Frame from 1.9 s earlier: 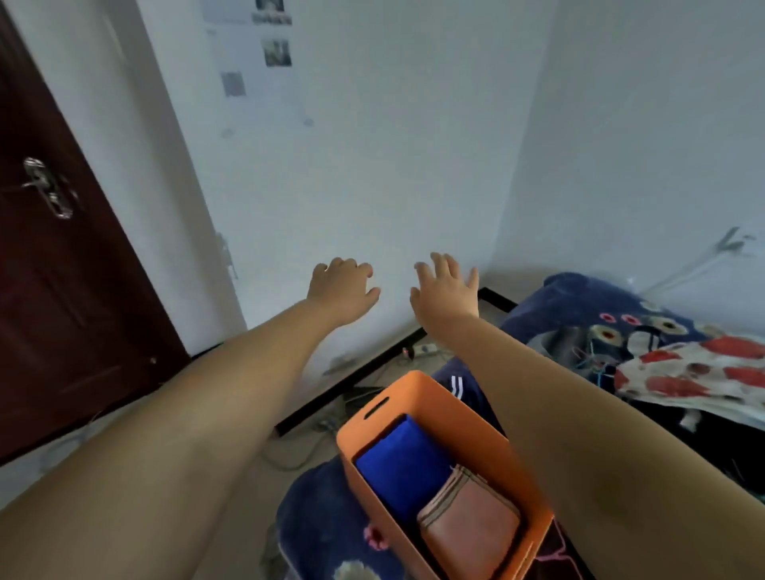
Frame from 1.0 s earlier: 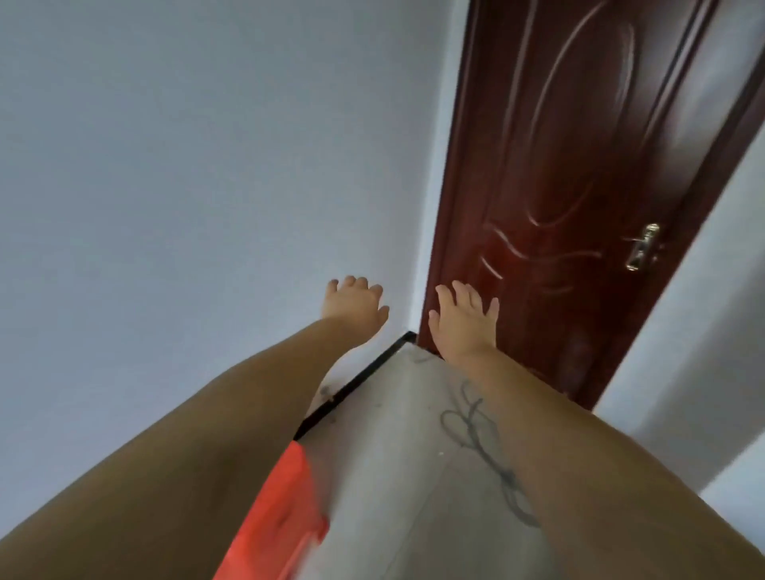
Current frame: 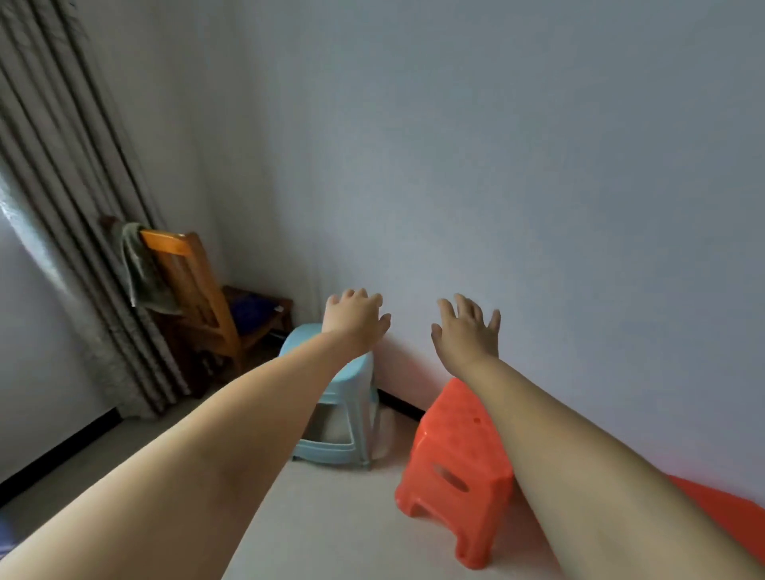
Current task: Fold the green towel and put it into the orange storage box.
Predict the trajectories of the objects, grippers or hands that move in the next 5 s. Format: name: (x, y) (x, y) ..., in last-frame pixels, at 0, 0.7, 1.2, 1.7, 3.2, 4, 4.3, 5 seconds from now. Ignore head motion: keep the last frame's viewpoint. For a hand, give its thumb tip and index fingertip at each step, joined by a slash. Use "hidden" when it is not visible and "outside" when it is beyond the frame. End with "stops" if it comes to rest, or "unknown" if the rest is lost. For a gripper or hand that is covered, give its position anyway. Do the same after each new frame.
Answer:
green striped towel: (143, 269) (143, 269) (143, 269) (139, 260) (261, 197) (322, 245) (320, 237) (313, 236)
left hand: (387, 313)/(378, 303) (152, 255)/(145, 257) (115, 219)/(111, 228) (119, 214)/(118, 224) (258, 131)/(261, 136) (277, 196)/(286, 196) (278, 187)/(282, 188) (267, 190)/(262, 189)
right hand: (439, 325)/(443, 304) (211, 251)/(212, 236) (174, 215)/(174, 206) (159, 209)/(171, 211) (278, 146)/(270, 141) (373, 197)/(370, 195) (362, 200)/(356, 198) (360, 186)/(359, 185)

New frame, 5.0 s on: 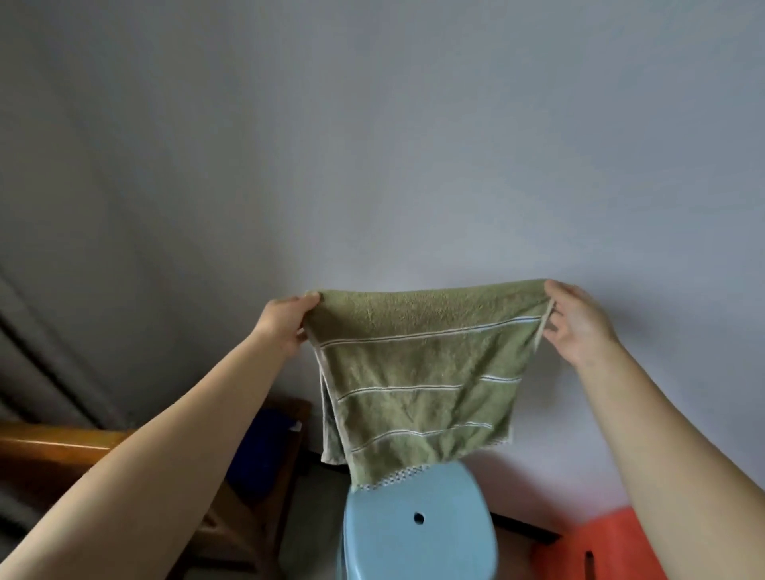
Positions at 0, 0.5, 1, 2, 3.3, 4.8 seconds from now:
green striped towel: (424, 373) (442, 362) (441, 371) (433, 384) (421, 519) (382, 483)
left hand: (322, 297)/(316, 300) (348, 304)/(350, 298) (340, 299)/(334, 312) (343, 351)/(345, 353) (358, 461)/(357, 461) (338, 470)/(355, 492)
right hand: (539, 283)/(546, 287) (565, 294)/(572, 295) (573, 304)/(582, 307) (538, 369)/(538, 372) (490, 492)/(490, 494) (370, 474)/(377, 469)

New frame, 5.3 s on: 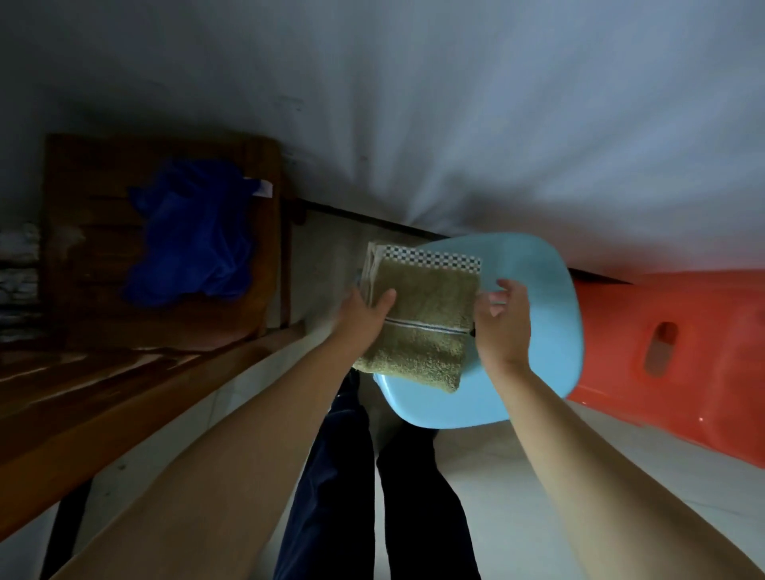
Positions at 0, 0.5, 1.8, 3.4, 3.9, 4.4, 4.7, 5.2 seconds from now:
green striped towel: (418, 316) (445, 316) hidden outside outside outside outside outside
left hand: (393, 288)/(358, 281) (422, 291)/(413, 297) unknown
right hand: (481, 289)/(492, 279) (474, 317)/(471, 310) unknown

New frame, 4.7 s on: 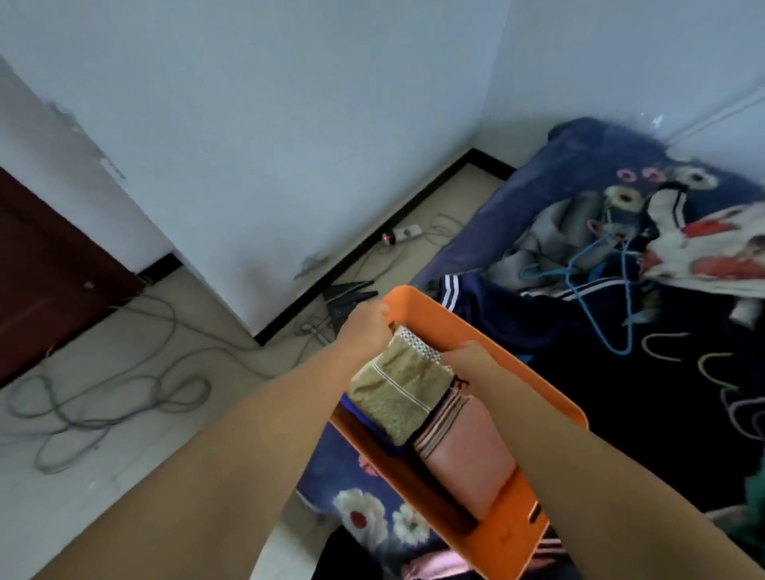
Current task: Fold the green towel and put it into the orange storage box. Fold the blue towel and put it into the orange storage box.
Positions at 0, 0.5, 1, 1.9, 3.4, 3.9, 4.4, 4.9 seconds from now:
left hand: (387, 323)/(385, 323) (232, 280)/(216, 245) unknown
right hand: (422, 358)/(432, 358) (347, 266)/(339, 221) outside unknown

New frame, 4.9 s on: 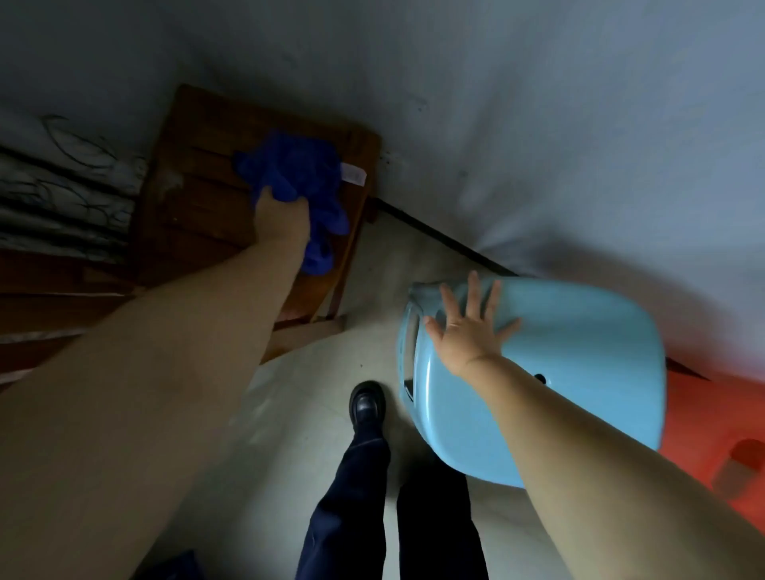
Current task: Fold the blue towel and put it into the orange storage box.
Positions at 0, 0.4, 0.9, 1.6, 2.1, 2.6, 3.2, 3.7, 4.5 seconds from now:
blue towel with white tag: (299, 185) (456, 146) hidden hidden hidden hidden hidden hidden hidden
left hand: (296, 200)/(284, 187) (414, 156)/(427, 93) unknown
right hand: (428, 313)/(444, 281) (571, 302)/(605, 237) unknown

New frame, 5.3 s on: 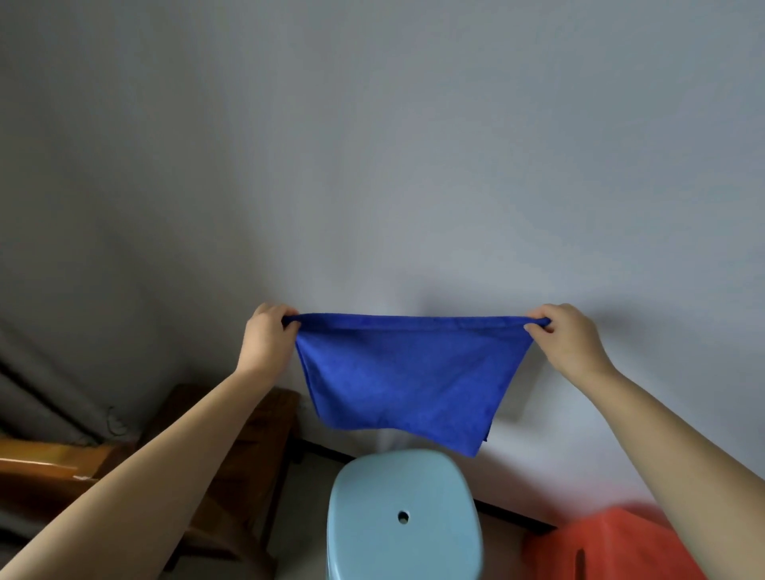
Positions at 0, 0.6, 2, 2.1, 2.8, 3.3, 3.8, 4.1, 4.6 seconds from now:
blue towel with white tag: (406, 377) (410, 381) (401, 536) (400, 535) (403, 502) (373, 500) (370, 510) (377, 488) (412, 438)
left hand: (290, 320)/(294, 315) (317, 347)/(313, 350) (328, 492)/(320, 505) (328, 505)/(324, 519) (344, 484)/(347, 503) (334, 481)/(342, 509) (347, 503)/(344, 505) (349, 483)/(349, 480) (385, 415)/(390, 408)
right hand: (533, 325)/(527, 324) (522, 343)/(523, 345) (458, 491)/(472, 500) (455, 497)/(470, 517) (455, 489)/(453, 474) (339, 504)/(344, 495) (392, 502)/(397, 505) (401, 483)/(399, 474) (442, 449)/(444, 435)

